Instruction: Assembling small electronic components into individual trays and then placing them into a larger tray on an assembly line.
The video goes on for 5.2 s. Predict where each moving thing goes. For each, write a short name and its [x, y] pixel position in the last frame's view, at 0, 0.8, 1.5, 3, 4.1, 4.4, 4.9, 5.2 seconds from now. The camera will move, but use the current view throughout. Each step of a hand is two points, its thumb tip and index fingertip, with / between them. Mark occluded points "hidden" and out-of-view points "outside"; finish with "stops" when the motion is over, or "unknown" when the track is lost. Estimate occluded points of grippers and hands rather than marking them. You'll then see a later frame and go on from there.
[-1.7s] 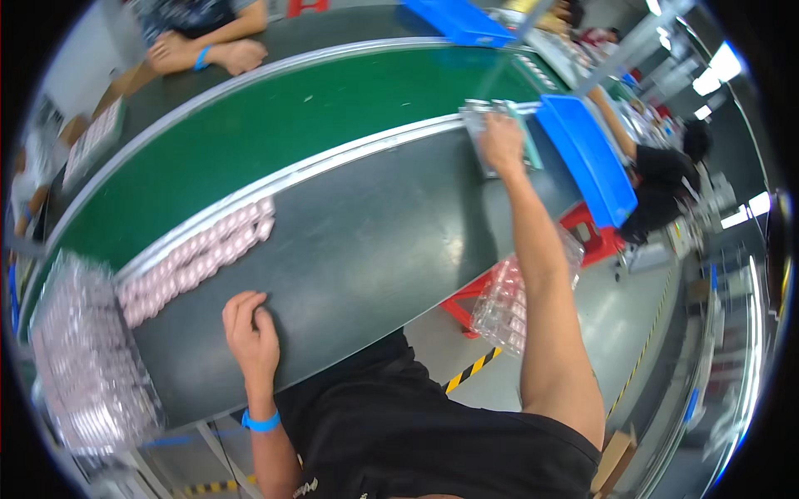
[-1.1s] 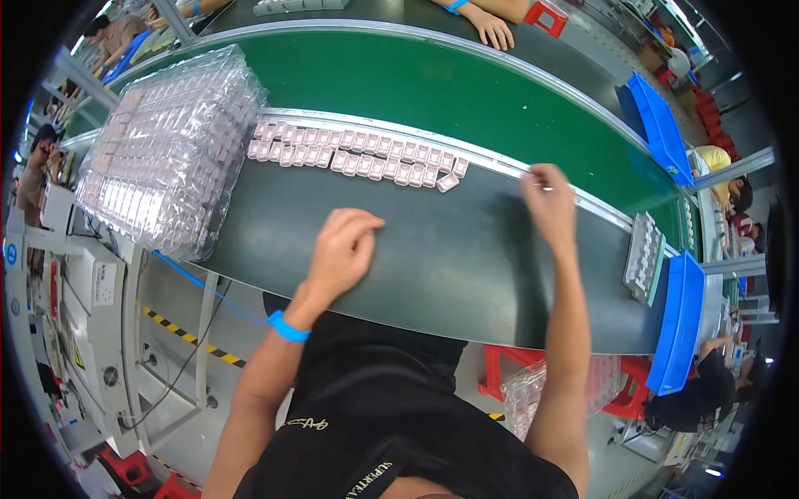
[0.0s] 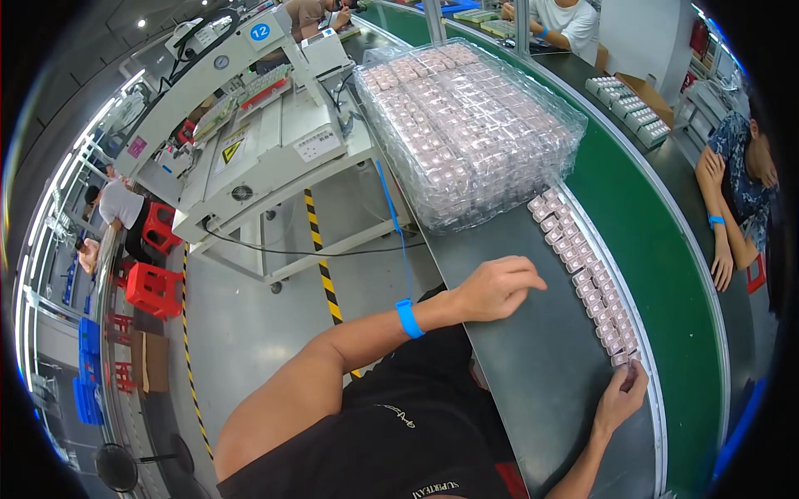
left hand: [522, 283]/[537, 283] [515, 464]/[513, 466] [508, 474]/[542, 467] [514, 250]/[516, 254] stops

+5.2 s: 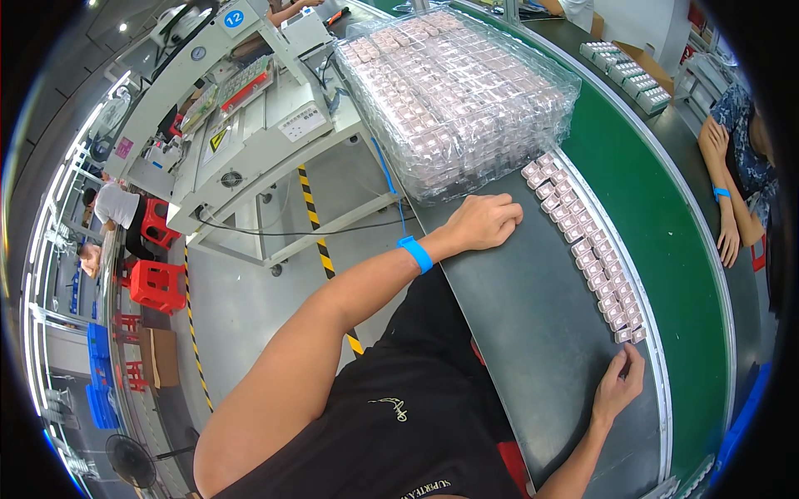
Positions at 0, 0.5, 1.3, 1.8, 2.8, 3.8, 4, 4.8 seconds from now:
left hand: [511, 218]/[512, 221] [512, 218]/[512, 221] [496, 210]/[501, 213] [490, 200]/[493, 202] [514, 227]/[509, 217] [520, 242]/[511, 226] stops
right hand: [623, 353]/[627, 344] [624, 353]/[626, 345] [608, 349]/[612, 345] [607, 345]/[610, 342] [616, 350]/[619, 345] [476, 262]/[483, 239] [478, 261]/[483, 242] [479, 259]/[484, 258]

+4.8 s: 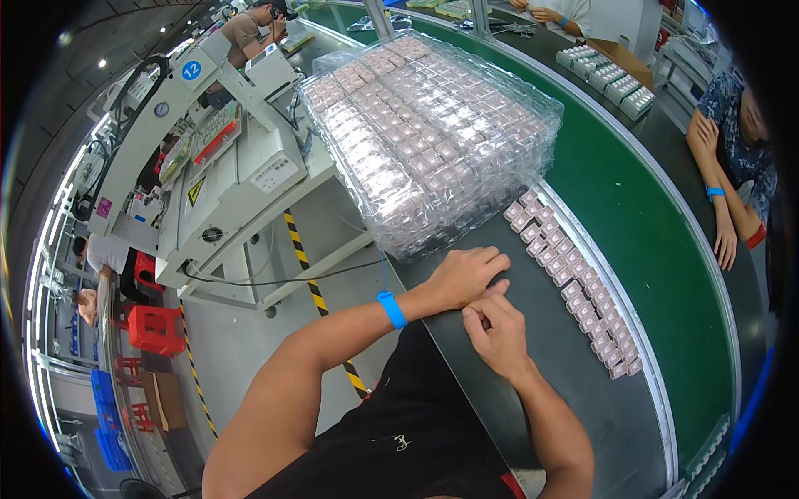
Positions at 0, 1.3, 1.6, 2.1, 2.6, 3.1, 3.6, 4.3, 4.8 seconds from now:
metal fixture with white pegs: [710, 444] [710, 444] [710, 444] [710, 444] [710, 444] [710, 444] [710, 444] [658, 436] [654, 445]
green strip: hidden hidden hidden [710, 433] [710, 433] [710, 433] [710, 433] [654, 430] [649, 437]
left hand: [504, 283]/[499, 268] [503, 282]/[497, 268] [513, 286]/[510, 269] [492, 274]/[491, 262] [487, 262]/[486, 253] [495, 262]/[493, 254] [486, 262]/[485, 253] [496, 268]/[493, 257] [499, 266]/[496, 257]
right hand: [466, 312]/[471, 309] [469, 306]/[468, 300] [479, 306]/[480, 300] [473, 297]/[473, 290] [652, 383]/[655, 379] [662, 398]/[663, 393] [687, 427]/[704, 443] [628, 455]/[653, 464] [608, 375]/[623, 367]

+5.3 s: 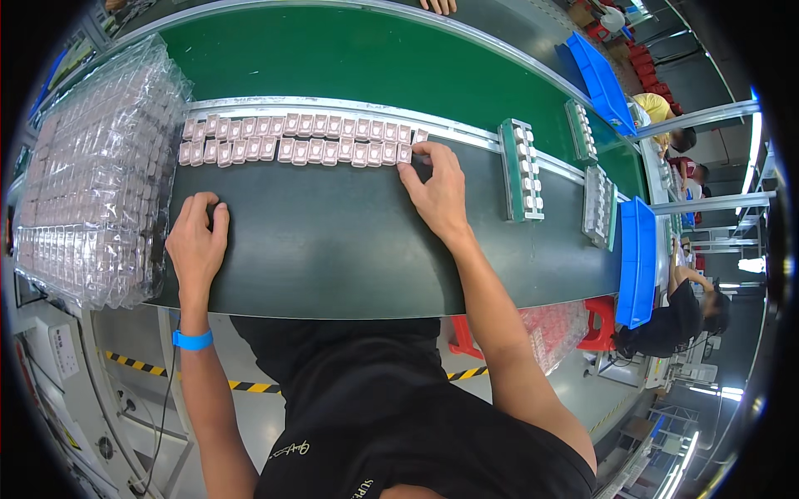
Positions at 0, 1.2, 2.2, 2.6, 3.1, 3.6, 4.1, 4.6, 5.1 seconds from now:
metal fixture with white pegs: [523, 170] [515, 185] [510, 219] [514, 220] [520, 224] [532, 230] [549, 229] stops
green strip: [511, 170] [502, 183] [485, 207] [486, 206] [495, 205] [491, 208] [476, 200] [515, 191] [609, 199]
green strip: hidden hidden hidden hidden hidden [525, 225] [555, 221] [532, 197] [612, 201]
left hand: [218, 205]/[212, 203] [282, 226]/[282, 223] [466, 266]/[486, 251] [469, 253]/[483, 243] [482, 243]/[476, 235] [481, 236]/[466, 227] [457, 225]/[451, 216] [461, 224]/[476, 206] [452, 215]/[462, 201]
right hand: [406, 165]/[416, 151] [508, 215]/[538, 197] [503, 243]/[495, 236] [503, 243]/[495, 235] [501, 241]/[496, 235] [508, 236]/[501, 228] [539, 242]/[537, 226] [483, 242]/[497, 210] [598, 211]/[605, 207]

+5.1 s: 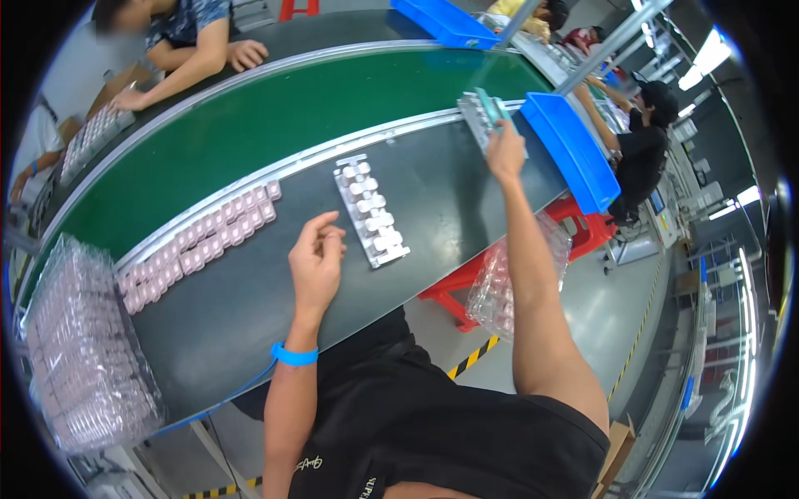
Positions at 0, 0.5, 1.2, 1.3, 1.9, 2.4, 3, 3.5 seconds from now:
small pink component: [381, 243] [383, 243] [390, 240] [385, 241] [268, 308] [274, 307] hidden hidden
small pink component: [395, 238] [397, 238] [427, 221] [427, 218] [298, 291] [292, 292] [294, 292] hidden
small pink component: hidden hidden hidden hidden [361, 230] [367, 228] [317, 285] [306, 287]
left hand: [333, 232]/[335, 216] [375, 253]/[374, 240] [396, 239]/[389, 231] [392, 240]/[386, 231] [262, 299]/[267, 283] [287, 313]/[278, 282] [297, 305]/[290, 280] [311, 298]/[299, 277]
right hand: [493, 132]/[498, 124] [443, 171]/[441, 165] [429, 221]/[426, 214] [431, 217]/[428, 210] [302, 282]/[294, 275] [372, 233]/[360, 223] [314, 272]/[313, 266] [307, 251]/[302, 245]

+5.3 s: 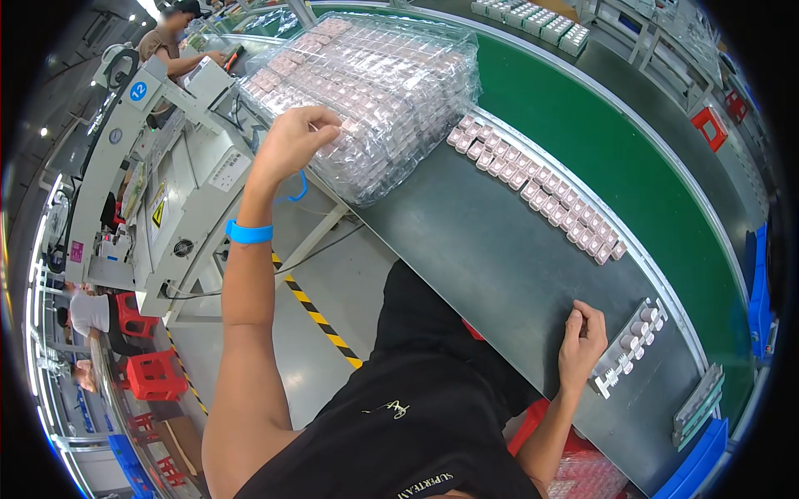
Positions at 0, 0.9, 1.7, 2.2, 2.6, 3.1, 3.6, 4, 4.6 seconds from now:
left hand: [332, 130]/[331, 126] [327, 131]/[331, 122] [337, 130]/[326, 133] [317, 142]/[325, 144] [297, 137]/[317, 138] [299, 143]/[326, 143] [337, 166]/[332, 140] [337, 176]/[336, 150] [497, 269]/[512, 265]

